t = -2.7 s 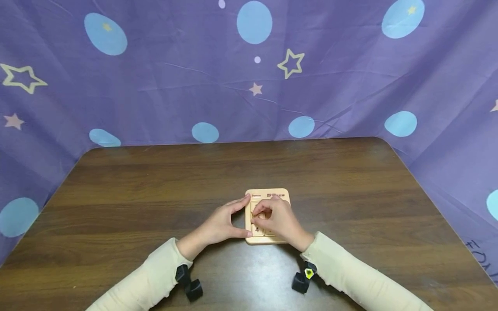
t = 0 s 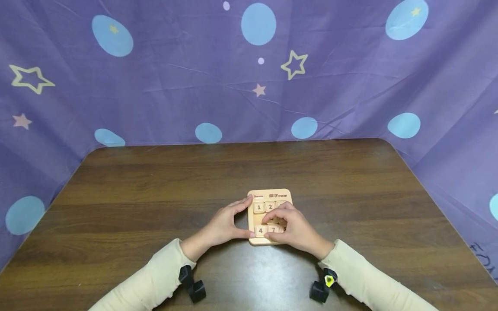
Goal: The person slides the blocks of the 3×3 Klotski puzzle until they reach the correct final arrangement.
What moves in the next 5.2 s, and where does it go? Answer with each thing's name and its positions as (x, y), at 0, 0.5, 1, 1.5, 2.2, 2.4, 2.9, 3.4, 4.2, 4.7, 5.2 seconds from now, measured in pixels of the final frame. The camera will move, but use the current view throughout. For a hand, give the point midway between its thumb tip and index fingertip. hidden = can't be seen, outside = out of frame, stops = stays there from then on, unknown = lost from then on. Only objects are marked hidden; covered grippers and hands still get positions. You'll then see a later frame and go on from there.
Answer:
wooden number 4 tile: (261, 231) (260, 226) (260, 222) (259, 219) stops
wooden number 7 tile: (273, 230) (273, 230) (273, 230) (273, 230) (273, 230) (273, 230) (273, 230) (273, 230) (267, 230) (262, 230) (260, 230)
right hand: (260, 231) (259, 228) (258, 223) (258, 219) (266, 222) (269, 225) (273, 230) (274, 231) (270, 231) (264, 233) (261, 233)

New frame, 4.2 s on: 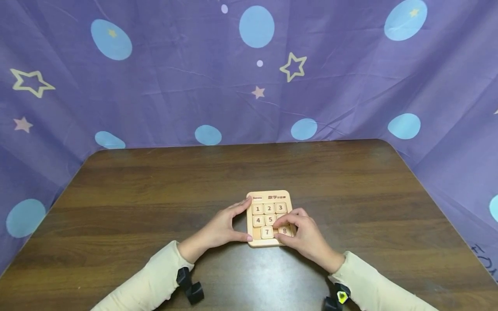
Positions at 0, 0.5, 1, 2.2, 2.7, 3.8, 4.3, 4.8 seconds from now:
right hand: (269, 233) (263, 235) (261, 235) (286, 232) stops

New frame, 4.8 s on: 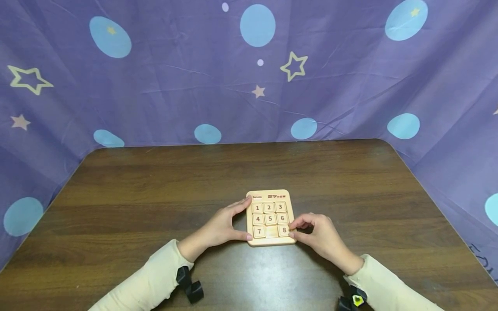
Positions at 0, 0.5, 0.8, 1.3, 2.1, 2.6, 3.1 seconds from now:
wooden number 8 tile: (284, 230) (281, 231) (280, 230) (281, 230) (274, 230) (270, 231) hidden
right hand: (284, 232) (281, 232) (280, 231) (282, 230) (276, 232) (273, 232) unknown

